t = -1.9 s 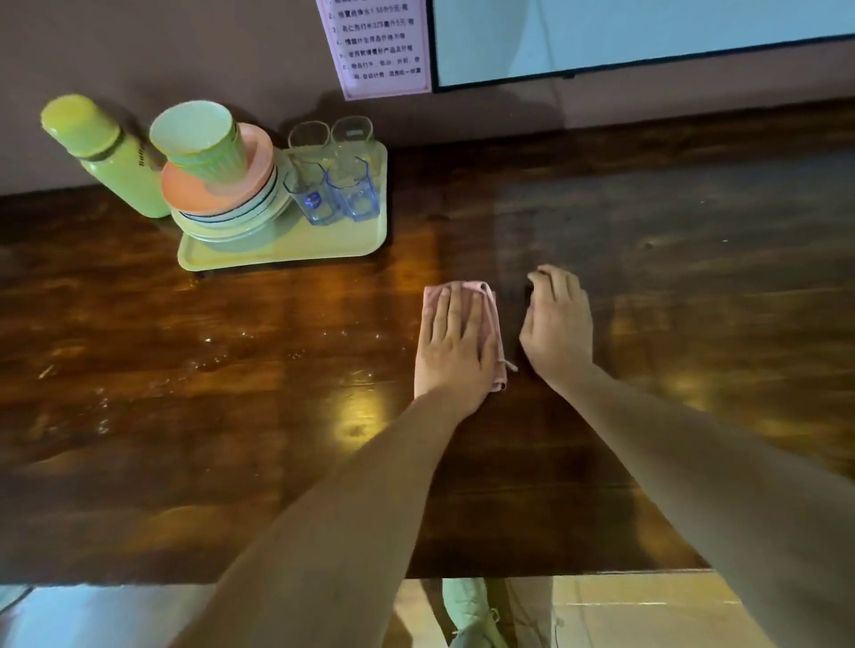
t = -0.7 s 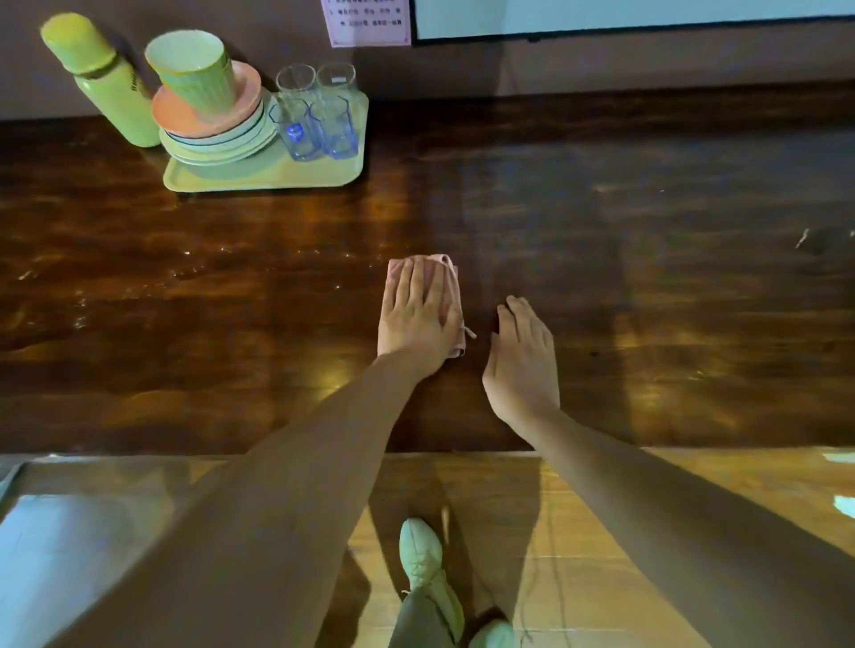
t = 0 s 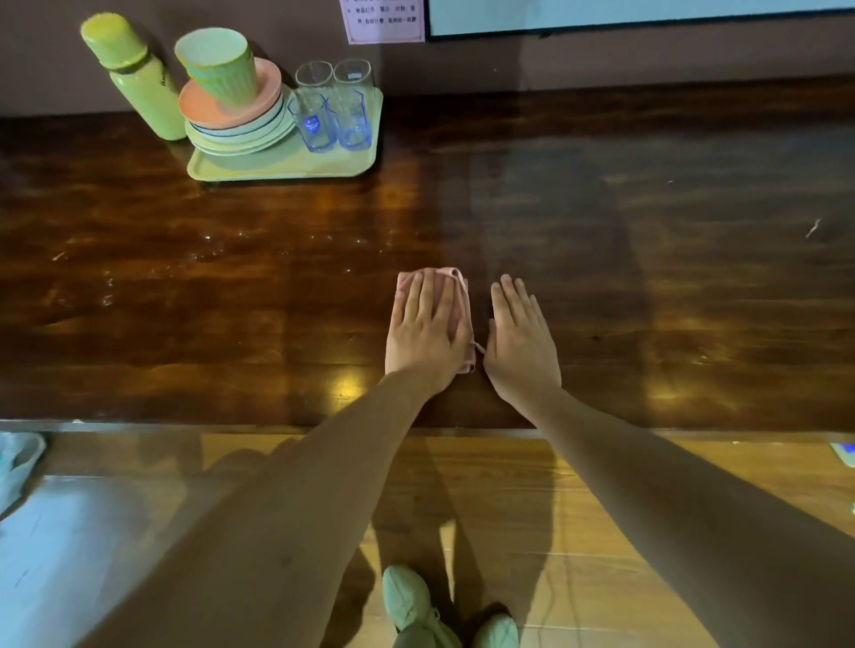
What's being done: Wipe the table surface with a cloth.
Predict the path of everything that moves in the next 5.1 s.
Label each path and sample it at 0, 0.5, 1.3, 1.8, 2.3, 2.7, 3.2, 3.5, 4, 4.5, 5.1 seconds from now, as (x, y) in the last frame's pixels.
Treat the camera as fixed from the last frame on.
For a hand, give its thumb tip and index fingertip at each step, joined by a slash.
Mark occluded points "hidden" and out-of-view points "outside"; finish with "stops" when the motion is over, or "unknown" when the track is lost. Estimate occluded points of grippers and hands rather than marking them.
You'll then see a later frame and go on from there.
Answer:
pink folded cloth: (433, 321) (422, 363) (412, 316) (416, 328) (412, 258) (419, 293) (417, 272) (417, 248) (411, 235) (413, 175) (415, 152)
left hand: (459, 314)/(438, 274) (451, 357)/(431, 314) (442, 312)/(424, 271) (444, 322)/(421, 283) (437, 252)/(419, 217) (447, 286)/(428, 249) (442, 263)/(423, 231) (442, 242)/(425, 211) (437, 228)/(420, 200) (433, 167)/(419, 142) (431, 142)/(420, 121)
right hand: (494, 320)/(501, 284) (493, 323)/(499, 291) (477, 305)/(483, 272) (475, 299)/(478, 270) (475, 297)/(478, 268) (471, 297)/(476, 267) (470, 293)/(478, 270) (473, 235)/(480, 228) (467, 222)/(476, 228) (459, 178)/(464, 198) (463, 154)/(472, 150)

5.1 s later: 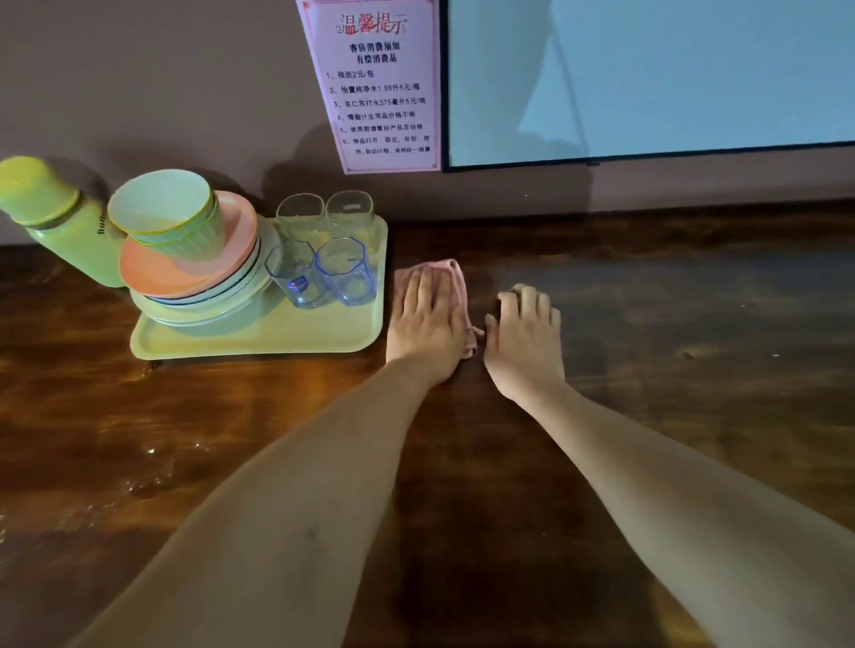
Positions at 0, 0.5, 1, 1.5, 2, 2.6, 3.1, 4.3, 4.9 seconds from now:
pink folded cloth: (433, 310) (433, 320) (431, 254) (426, 275) (424, 324) (427, 324) (425, 366) (432, 447) (441, 490)
left hand: (455, 303)/(437, 268) (454, 316)/(435, 278) (452, 247)/(435, 219) (449, 268)/(433, 238) (448, 317)/(430, 282) (452, 318)/(436, 282) (457, 365)/(447, 320) (465, 451)/(447, 396) (477, 505)/(460, 441)
right hand: (497, 317)/(507, 306) (499, 318)/(503, 301) (500, 320)/(506, 301) (500, 321)/(505, 300) (497, 311)/(499, 283) (502, 320)/(499, 287) (504, 367)/(496, 331) (519, 459)/(523, 422) (549, 557)/(567, 511)

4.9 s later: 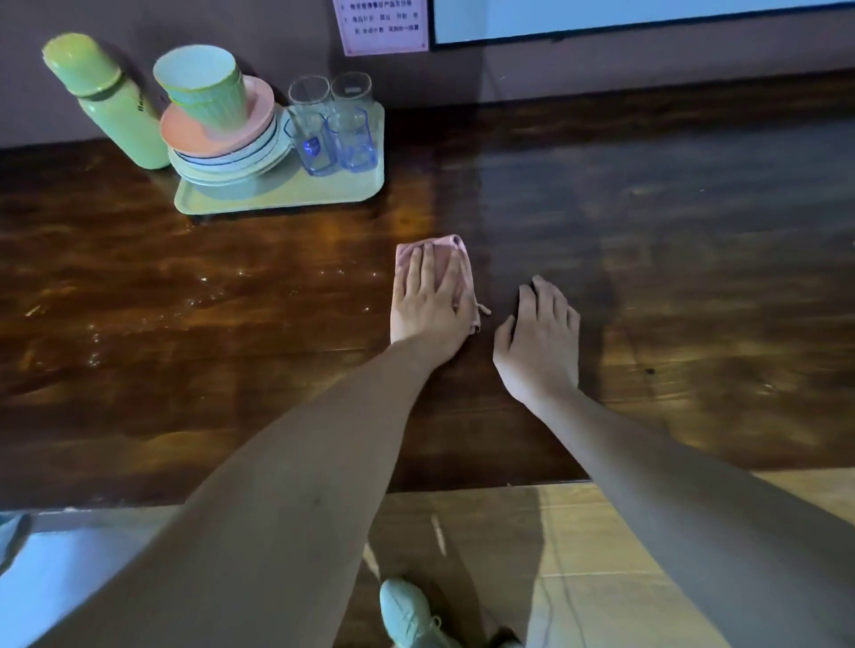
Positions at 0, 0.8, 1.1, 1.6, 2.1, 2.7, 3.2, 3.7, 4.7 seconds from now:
pink folded cloth: (436, 286) (437, 332) (440, 404) (426, 400) (425, 395) (411, 355) (404, 334) (404, 407) (386, 254)
left hand: (463, 290)/(449, 250) (469, 334)/(452, 290) (476, 405)/(455, 354) (464, 402)/(446, 347) (349, 372)/(353, 345) (333, 341)/(332, 315) (334, 340)/(331, 312) (338, 337)/(335, 315) (330, 333)/(334, 316)
right hand: (517, 320)/(531, 293) (517, 317)/(528, 292) (517, 331)/(519, 303) (484, 383)/(485, 349) (391, 403)/(406, 350) (381, 361)/(397, 314) (373, 341)/(389, 299) (369, 416)/(381, 363) (360, 258)/(374, 225)

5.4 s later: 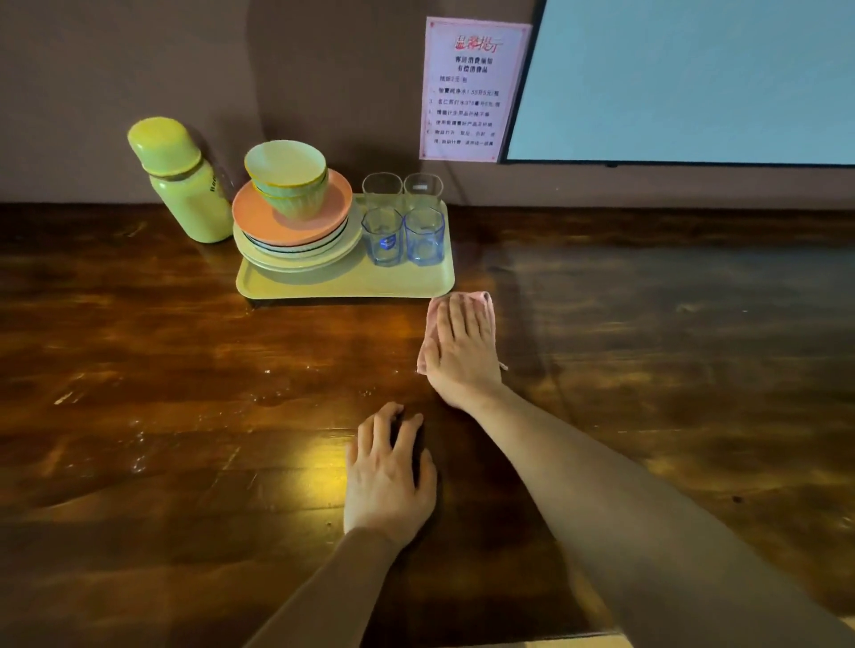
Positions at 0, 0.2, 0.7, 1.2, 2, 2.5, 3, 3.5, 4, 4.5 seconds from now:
pink folded cloth: (458, 334) (458, 356) (457, 336) (469, 315) (460, 360) (455, 377) (460, 436) (453, 446) (446, 395) (452, 457)
left hand: (423, 451)/(413, 420) (428, 458)/(415, 425) (411, 462)/(411, 423) (402, 458)/(394, 424) (397, 446)/(386, 415) (387, 444)/(382, 418) (386, 445)/(382, 418) (384, 444)/(380, 417) (379, 442)/(381, 417) (374, 446)/(378, 419)
right hand: (434, 334)/(444, 304) (432, 358)/(439, 323) (429, 341)/(439, 309) (441, 317)/(455, 294) (435, 365)/(442, 325) (422, 383)/(435, 343) (425, 443)/(434, 395) (419, 454)/(434, 407) (414, 406)/(428, 360) (415, 465)/(426, 412)

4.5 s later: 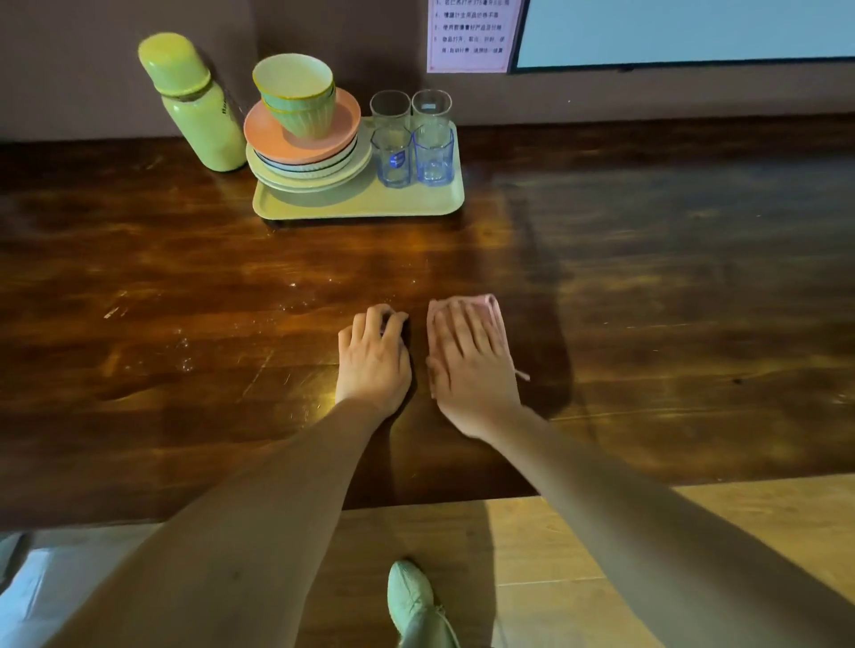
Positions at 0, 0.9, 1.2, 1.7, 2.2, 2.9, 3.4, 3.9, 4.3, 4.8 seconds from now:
pink folded cloth: (469, 346) (470, 392) (469, 451) (451, 410) (444, 379) (444, 402) (452, 418) (444, 329) (451, 379) (440, 303)
left hand: (396, 341)/(399, 320) (370, 397)/(362, 372) (372, 396)/(364, 371) (370, 396)/(364, 371) (368, 396)/(362, 368) (369, 396)/(364, 369) (369, 396)/(363, 366) (370, 395)/(363, 365) (369, 376)/(362, 359) (364, 349)/(357, 325)
right hand: (435, 353)/(443, 309) (428, 404)/(448, 357) (427, 461)/(448, 406) (411, 420)/(429, 369) (406, 389)/(418, 342) (410, 413)/(418, 363) (414, 432)/(427, 379) (408, 351)/(425, 303) (413, 387)/(424, 342) (417, 313)/(425, 273)

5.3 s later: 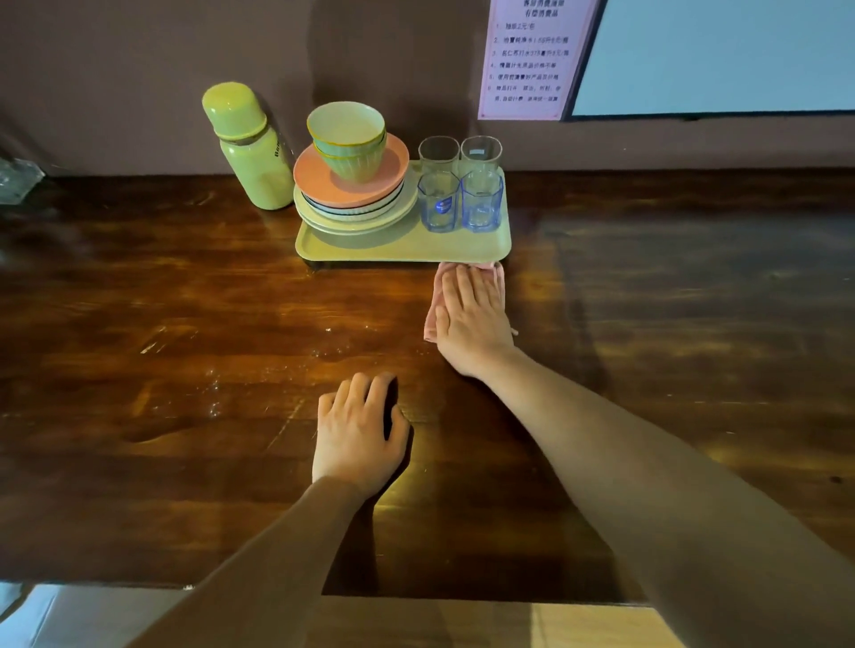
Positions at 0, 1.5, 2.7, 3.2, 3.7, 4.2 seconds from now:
pink folded cloth: (466, 303) (453, 330) (449, 439) (443, 527) (434, 489) (425, 423)
left hand: (394, 408)/(388, 382) (385, 405)/(383, 385) (365, 465)/(374, 424) (364, 461)/(357, 429) (359, 458)/(359, 430) (361, 440)/(364, 413)
right hand: (444, 305)/(454, 275) (431, 335)/(440, 299) (419, 461)/(427, 402) (408, 553)/(421, 480) (399, 512)/(420, 444) (395, 438)/(407, 386)

